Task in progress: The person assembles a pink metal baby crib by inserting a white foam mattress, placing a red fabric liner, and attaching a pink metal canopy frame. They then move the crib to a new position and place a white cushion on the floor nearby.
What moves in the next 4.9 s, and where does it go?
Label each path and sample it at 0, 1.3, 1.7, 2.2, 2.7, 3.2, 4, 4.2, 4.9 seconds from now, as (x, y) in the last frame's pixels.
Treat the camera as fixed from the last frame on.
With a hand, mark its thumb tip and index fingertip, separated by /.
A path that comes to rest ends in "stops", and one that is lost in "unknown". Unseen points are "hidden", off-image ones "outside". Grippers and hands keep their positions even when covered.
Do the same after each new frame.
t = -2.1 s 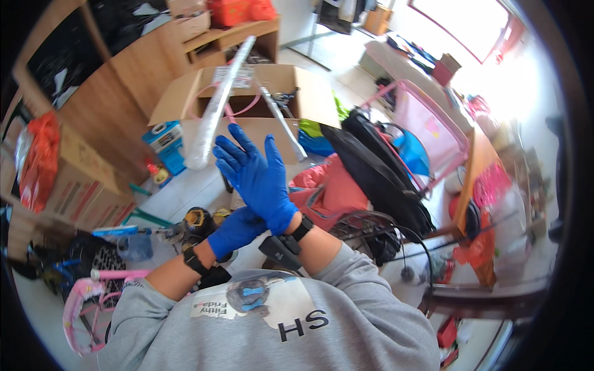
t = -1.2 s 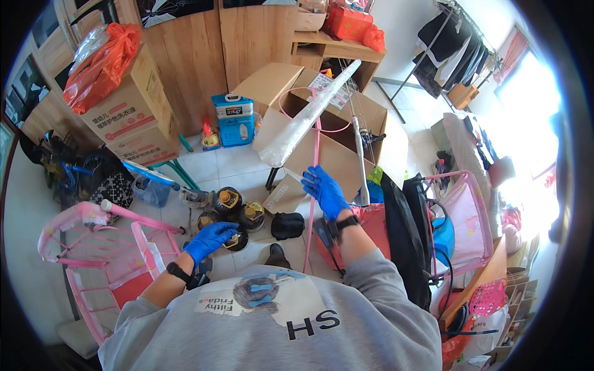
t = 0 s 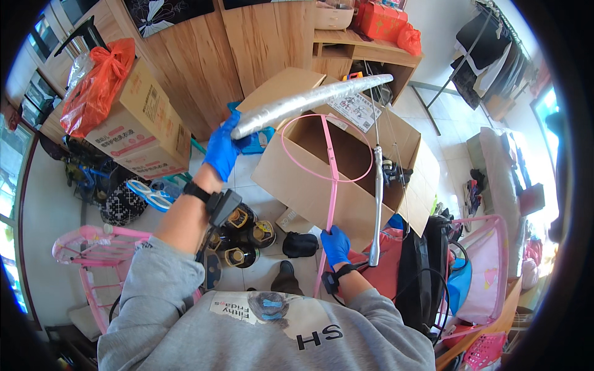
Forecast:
pink canopy pole with ring: (333, 199) (269, 235) (157, 278) (79, 316) outside outside (128, 336) (126, 351) (115, 350)
long plastic-wrapped white roll: (311, 98) (311, 123) (311, 123) (311, 123) hidden hidden hidden hidden hidden
left hand: (234, 116)/(242, 117) (230, 222)/(235, 213) (169, 263)/(174, 247) (56, 319)/(54, 307) outside outside outside outside outside
right hand: (324, 231)/(330, 235) (283, 259)/(281, 260) (199, 268)/(198, 266) (171, 296)/(172, 294) (162, 329)/(164, 327) (178, 304)/(183, 300) (118, 294)/(116, 290) (101, 290)/(99, 288) (71, 290)/(68, 291)

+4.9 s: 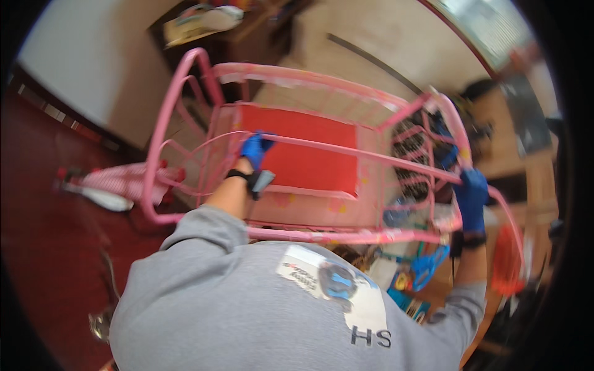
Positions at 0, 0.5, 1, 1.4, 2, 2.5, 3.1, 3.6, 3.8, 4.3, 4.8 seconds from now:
pink canopy pole with ring: (362, 154) (358, 152) (348, 122) (351, 121) (344, 119) (339, 120) (332, 122) (328, 163) (332, 175) (334, 194) (327, 193)
left hand: (258, 131)/(266, 132) (285, 147)/(285, 150) (258, 195)/(261, 195) (255, 208)/(256, 209) (271, 209)/(269, 210) (276, 205)/(275, 206) (275, 208)/(273, 209) (276, 205)/(275, 206) (275, 205)/(274, 206) (245, 222)/(239, 217) (242, 228)/(238, 228)
right hand: (456, 181)/(459, 174) (420, 162)/(430, 162) (380, 122)/(393, 124) (379, 121)/(385, 117) (386, 116)/(394, 115) (378, 120)/(383, 117) (366, 120)/(373, 118) (377, 156)/(385, 153) (383, 170)/(392, 166) (387, 178)/(395, 175) (375, 175)/(385, 170)

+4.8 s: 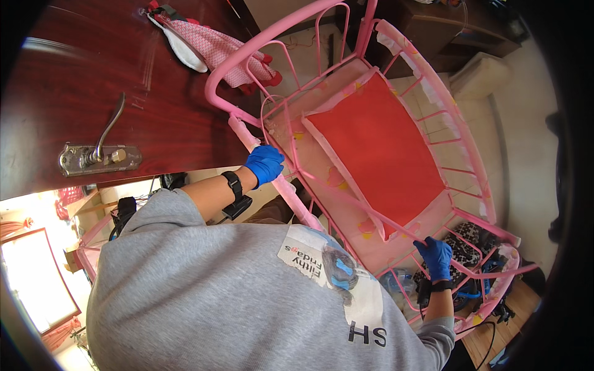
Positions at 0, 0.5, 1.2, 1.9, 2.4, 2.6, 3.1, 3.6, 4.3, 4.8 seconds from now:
pink canopy pole with ring: (371, 212) (372, 216) (365, 233) (376, 212) (375, 207) (376, 211) (378, 222) (366, 234) (355, 224) (366, 215)
small clear plastic scrap: hidden hidden hidden (262, 121) (227, 224) (232, 229) hidden hidden hidden hidden
left hand: (280, 166)/(277, 162) (265, 127)/(268, 124) (272, 136)/(270, 133) (266, 115)/(262, 119) (233, 218)/(227, 218) (234, 233)/(228, 227) (248, 201)/(249, 195) (250, 190)/(251, 183) (255, 188)/(257, 183) (255, 195)/(257, 188)
right hand: (417, 244)/(427, 250) (421, 257)/(426, 264) (428, 269)/(430, 276) (419, 251)/(427, 259) (406, 242)/(416, 248) (397, 242)/(404, 246) (390, 243)/(394, 246) (372, 252)/(375, 249) (367, 259)/(368, 263) (388, 251)/(393, 259)

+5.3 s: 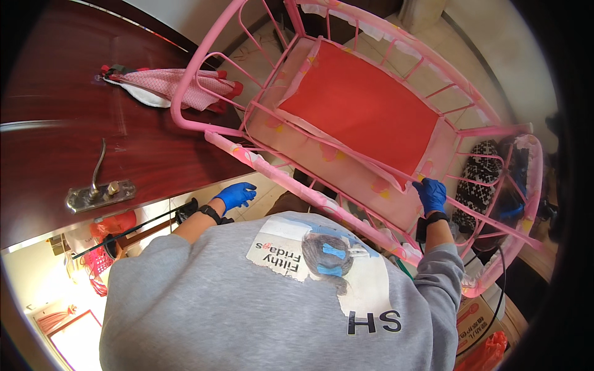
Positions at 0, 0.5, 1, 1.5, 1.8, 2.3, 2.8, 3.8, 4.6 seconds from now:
pink canopy pole with ring: (376, 164) (376, 169) (388, 182) (383, 181) (381, 179) (390, 161) (390, 144) (377, 121) (369, 131)
left hand: (254, 195)/(255, 189) (257, 191)/(258, 187) (253, 191)/(255, 185) (258, 192)/(259, 187) (256, 193)/(257, 188) (261, 199)/(262, 191) (258, 204)/(259, 195) (312, 130)/(325, 144) (281, 106)/(288, 102)
right hand: (415, 183)/(424, 187) (418, 192)/(426, 195) (406, 197)/(413, 201) (406, 203)/(413, 204) (420, 211)/(426, 209) (434, 182)/(442, 183) (449, 159)/(459, 157) (492, 130)/(499, 133) (477, 181)/(490, 185)

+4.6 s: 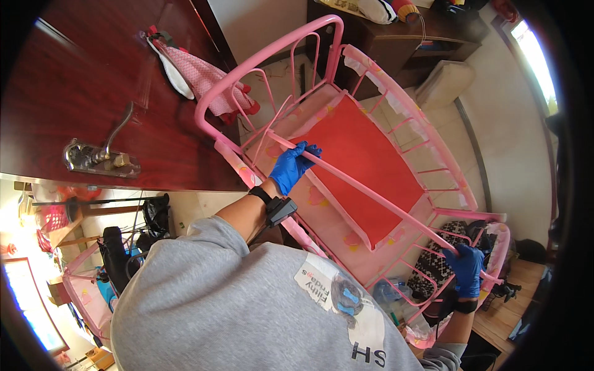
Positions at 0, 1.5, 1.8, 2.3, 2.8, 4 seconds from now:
pink canopy pole with ring: (371, 193) (518, 215) (516, 216) (510, 165) (504, 164) (76, 330)
left hand: (301, 144)/(307, 143) (522, 218)/(530, 204) (518, 229)/(527, 220) (492, 193)/(501, 152) (277, 274)/(299, 267) (170, 244)/(187, 233)
right hand: (448, 253)/(458, 258) (522, 272)/(515, 261) (504, 259)/(506, 245) (511, 216)/(506, 227) (517, 211)/(521, 218) unknown

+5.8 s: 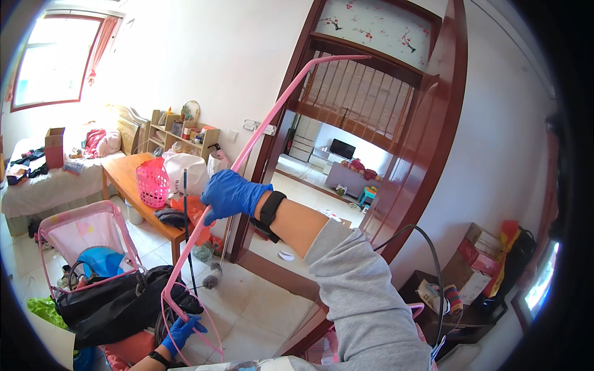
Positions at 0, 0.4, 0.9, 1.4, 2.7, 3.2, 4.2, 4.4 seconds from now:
pink canopy pole with ring: (223, 185) (228, 197) (255, 223) (275, 249) outside outside outside outside
left hand: (193, 320)/(198, 319) (185, 296)/(197, 298) (218, 269)/(217, 267) (242, 319)/(241, 312) outside/(372, 370) (359, 358)/(362, 354) (390, 291)/(391, 291) (386, 323)/(385, 323)
right hand: (211, 222)/(218, 204) (232, 197)/(240, 185) (284, 194)/(279, 202) (285, 210)/(273, 222) unknown

